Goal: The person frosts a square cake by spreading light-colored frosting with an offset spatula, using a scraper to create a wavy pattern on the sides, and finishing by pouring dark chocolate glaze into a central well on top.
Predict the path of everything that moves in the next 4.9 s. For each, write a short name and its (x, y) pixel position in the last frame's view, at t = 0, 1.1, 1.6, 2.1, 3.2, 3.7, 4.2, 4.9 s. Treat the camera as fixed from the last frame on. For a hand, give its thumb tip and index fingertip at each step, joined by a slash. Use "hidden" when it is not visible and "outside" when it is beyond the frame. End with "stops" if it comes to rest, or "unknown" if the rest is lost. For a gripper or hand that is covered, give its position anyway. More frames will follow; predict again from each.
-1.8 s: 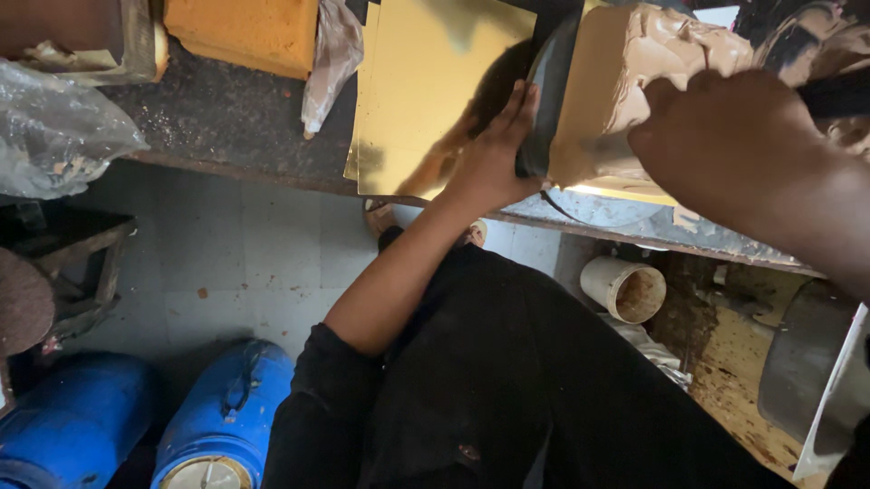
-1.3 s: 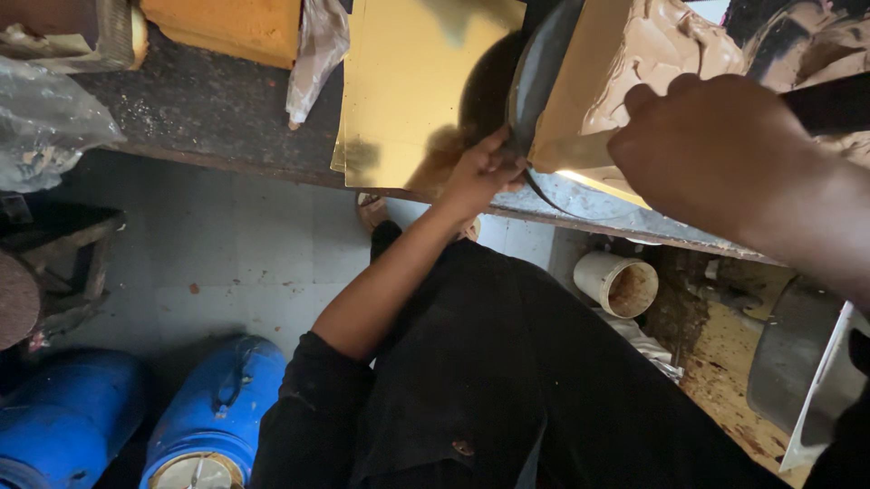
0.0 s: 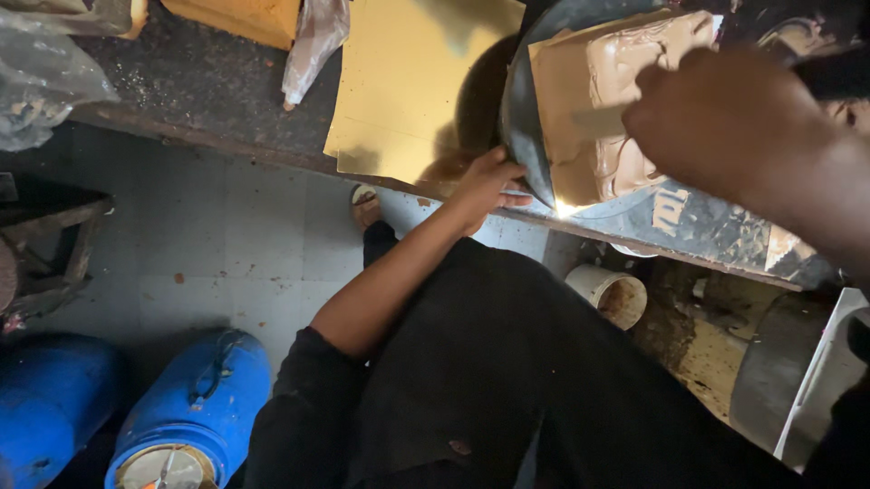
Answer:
square frosted cake on gold board: (623, 98) (621, 102) (622, 89) (619, 63) (608, 86) (615, 95) (601, 89) (601, 89)
round gray cake turntable: (598, 109) (599, 114) (589, 98) (597, 96) (587, 104) (585, 113) (576, 109) (576, 109)
offset spatula with black handle: (618, 120) (622, 137) (622, 131) (598, 129) (614, 143) (601, 177) (693, 216) (779, 252)
left hand: (518, 164)/(524, 155) (514, 150)/(518, 145) (491, 144)/(517, 165) (493, 133)/(512, 151) (494, 139)/(522, 153) (509, 145)/(516, 142) (508, 202)/(507, 189) outside
right hand: (683, 134)/(670, 117) (709, 140)/(680, 110) (702, 139)/(693, 123) (660, 152)/(661, 151) (681, 144)/(684, 135) (663, 210)/(662, 198) (721, 63)/(724, 54) (766, 271)/(765, 242)

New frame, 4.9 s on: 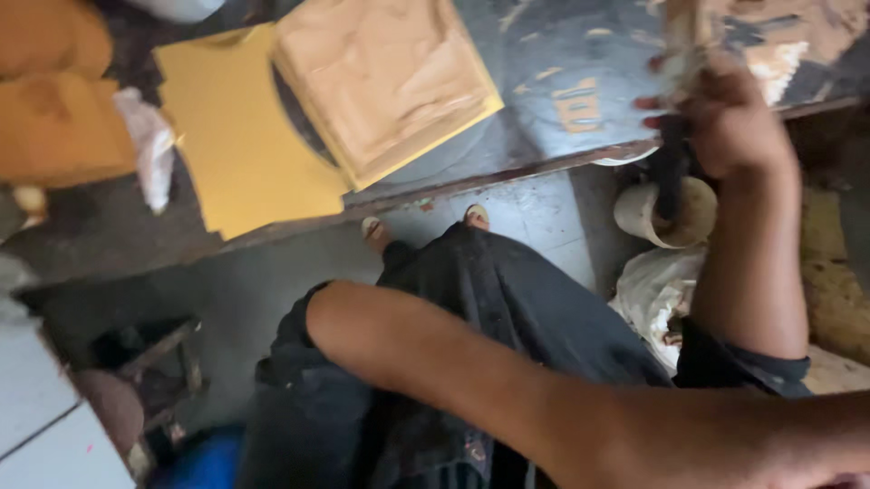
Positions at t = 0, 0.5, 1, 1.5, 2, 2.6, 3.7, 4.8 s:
offset spatula with black handle: (680, 75) (576, 126) (636, 114) (833, 97) (827, 94) (838, 71) (658, 86) (554, 23)
frosting-smeared white triangular comb scraper: (772, 68) (772, 68) (772, 68) (772, 68) (772, 68) (772, 68) (772, 68) (778, 42)
left hand: outside/(834, 430) outside outside (627, 161)/(606, 115) (707, 138)/(700, 102) (725, 92)/(748, 46) (582, 126)/(573, 70) (522, 99)/(514, 72)
right hand: (677, 105)/(659, 72) (582, 165)/(581, 148) (662, 131)/(662, 131) (782, 128)/(792, 118) (760, 140)/(791, 116) (764, 130)/(793, 97) (638, 138)/(634, 112) (737, 69)/(790, 51)

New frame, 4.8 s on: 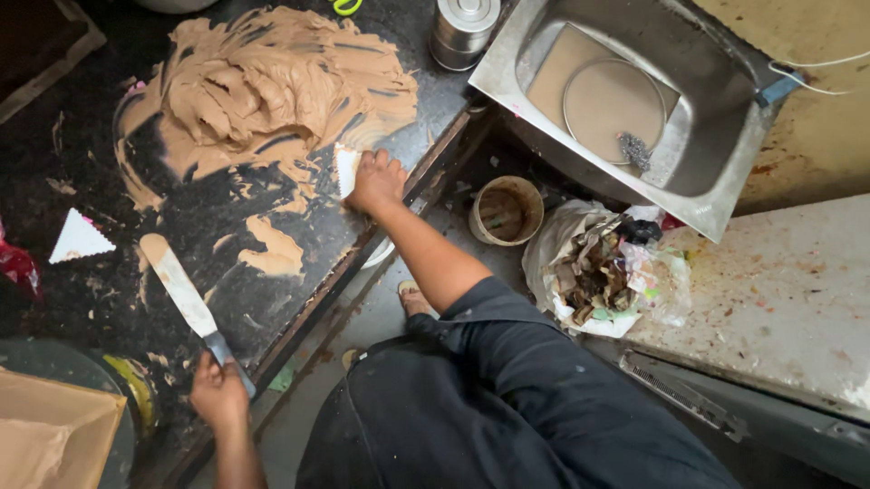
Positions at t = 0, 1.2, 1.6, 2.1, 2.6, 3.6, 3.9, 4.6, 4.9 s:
square frosted cake on gold board: (48, 435) (48, 435) (48, 435) (48, 435) (48, 435) (48, 435) (48, 435) outside outside
round gray cake turntable: (52, 414) (52, 414) (52, 414) (52, 414) (52, 414) (52, 414) (52, 414) (113, 402) (114, 401)
offset spatula with black handle: (193, 306) (154, 382) (179, 326) (246, 376) (203, 324) (127, 471) (62, 484) (79, 457) (79, 457)
frosting-smeared white triangular comb scraper: (349, 167) (212, 477) (216, 463) (242, 387) (206, 428) (201, 414) (227, 439) (17, 460) outside
left hand: (231, 357)/(209, 346) (254, 487)/(259, 478) (242, 475)/(254, 471) (255, 398)/(263, 404) (235, 447)/(246, 444) outside outside outside outside
right hand: (347, 202)/(367, 159) (207, 391)/(205, 361) (231, 360)/(214, 327) (307, 407)/(302, 392) (268, 351)/(256, 330) (245, 394)/(213, 398) (270, 416)/(248, 414) (91, 437)/(89, 432) (68, 418)/(66, 419)

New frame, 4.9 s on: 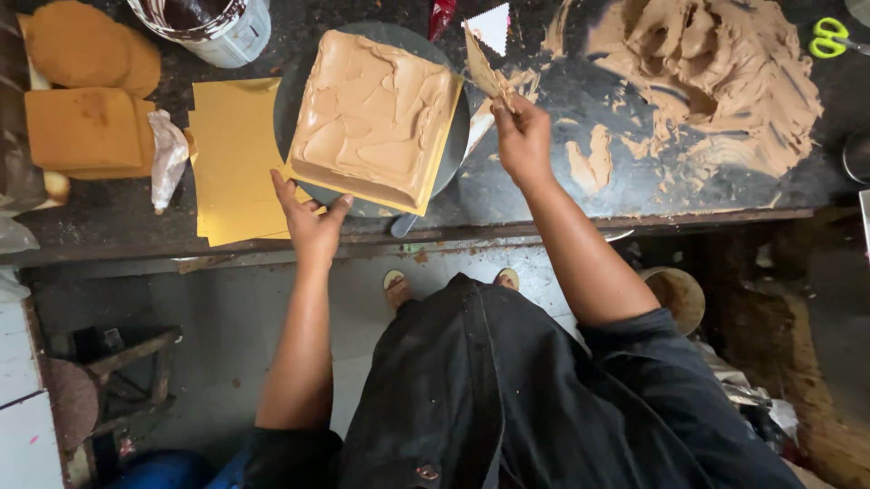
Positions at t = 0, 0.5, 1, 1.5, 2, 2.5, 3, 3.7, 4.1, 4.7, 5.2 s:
round gray cake turntable: (372, 120) (376, 120) (375, 120) (375, 121) (379, 124) (376, 131) (385, 132) (383, 133) (384, 134) (379, 124) (376, 117)
frosting-smeared white triangular comb scraper: (485, 72) (476, 74) (472, 80) (465, 108) (474, 216) (519, 156) (496, 89) (464, 151) (423, 251) (519, 204) (502, 94)
left hand: (347, 199)/(271, 172) (354, 205)/(282, 178) (356, 203)/(282, 177) (357, 202)/(283, 176) (355, 202)/(286, 175) (350, 201)/(280, 169) (357, 205)/(289, 171) (357, 205)/(288, 171) (358, 203)/(289, 170) (329, 199)/(312, 190) (345, 186)/(265, 146)
right hand: (495, 104)/(487, 104) (490, 108)/(482, 106) (486, 111)/(477, 111) (479, 140)/(471, 142) (507, 237)/(498, 235) (538, 180)/(544, 193) (510, 117)/(501, 116) (481, 182)/(467, 180) (467, 268)/(453, 264) (551, 218)/(549, 215) (519, 129)/(513, 127)

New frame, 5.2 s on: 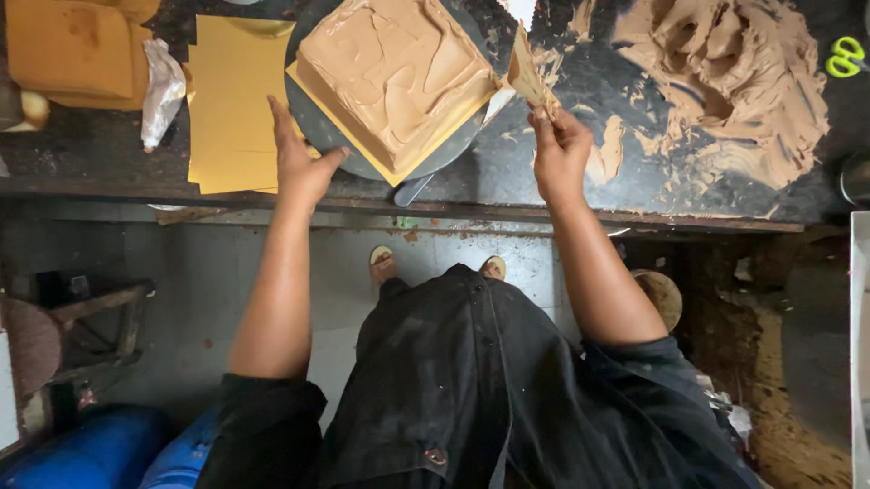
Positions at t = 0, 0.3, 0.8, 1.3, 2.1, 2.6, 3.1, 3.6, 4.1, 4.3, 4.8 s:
square frosted cake on gold board: (394, 75) (392, 69) (392, 69) (392, 69) (397, 61) (394, 57) (392, 56) (389, 52) (389, 52) (389, 52) (386, 41)
round gray cake turntable: (389, 79) (386, 76) (387, 75) (387, 78) (390, 70) (390, 66) (393, 68) (390, 67) (392, 66) (392, 68) (390, 54)
frosting-smeared white triangular comb scraper: (526, 72) (511, 56) (502, 61) (474, 109) (532, 155) (545, 94) (509, 42) (489, 53) (423, 145) (405, 175) (510, 173)
left hand: (347, 149)/(265, 93) (363, 149)/(276, 80) (368, 149)/(278, 76) (369, 149)/(282, 78) (358, 143)/(281, 105) (309, 110)/(260, 53) (359, 137)/(274, 58) (364, 137)/(277, 63) (366, 139)/(281, 67) (368, 138)/(283, 67) (300, 120)/(264, 102)
right hand: (538, 112)/(532, 110) (525, 95)/(518, 94) (506, 102)/(498, 106) (482, 143)/(473, 143) (549, 176)/(547, 164) (554, 128)/(548, 122) (524, 81)/(517, 82) (495, 93)/(492, 109) (445, 171)/(435, 168) (446, 200)/(437, 188) (531, 203)/(529, 208)

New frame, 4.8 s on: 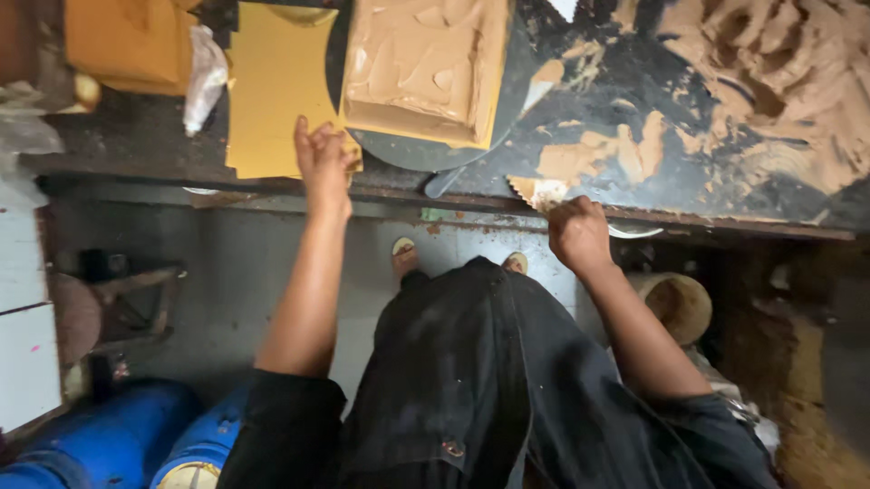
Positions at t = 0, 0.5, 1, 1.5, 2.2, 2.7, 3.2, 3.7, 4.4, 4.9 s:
square frosted cake on gold board: (424, 61) (420, 73) (417, 77) (419, 81) (419, 81) (418, 78) (420, 82) (416, 79) (410, 81) (412, 88)
round gray cake turntable: (427, 73) (427, 81) (424, 85) (426, 87) (425, 88) (426, 84) (426, 88) (422, 84) (415, 89) (416, 92)
frosting-smeared white triangular comb scraper: (540, 193) (555, 81) (527, 93) (486, 136) (568, 153) (577, 118) (533, 65) (464, 158) (543, 196) (539, 125)
left hand: (337, 136)/(302, 117) (358, 147)/(346, 107) (384, 164)/(323, 115) (388, 170)/(323, 123) (384, 171)/(323, 143) (382, 160)/(326, 113) (401, 168)/(329, 108) (403, 165)/(326, 114) (311, 144)/(321, 136) (348, 150)/(346, 141)
right hand: (560, 224)/(558, 229) (571, 124)/(563, 122) (537, 140)/(529, 139) (499, 172)/(489, 175) (575, 199)/(566, 185) (587, 164)/(583, 160) (548, 105)/(539, 105) (486, 193)/(477, 194) (564, 227)/(556, 211) (560, 161)/(553, 160)

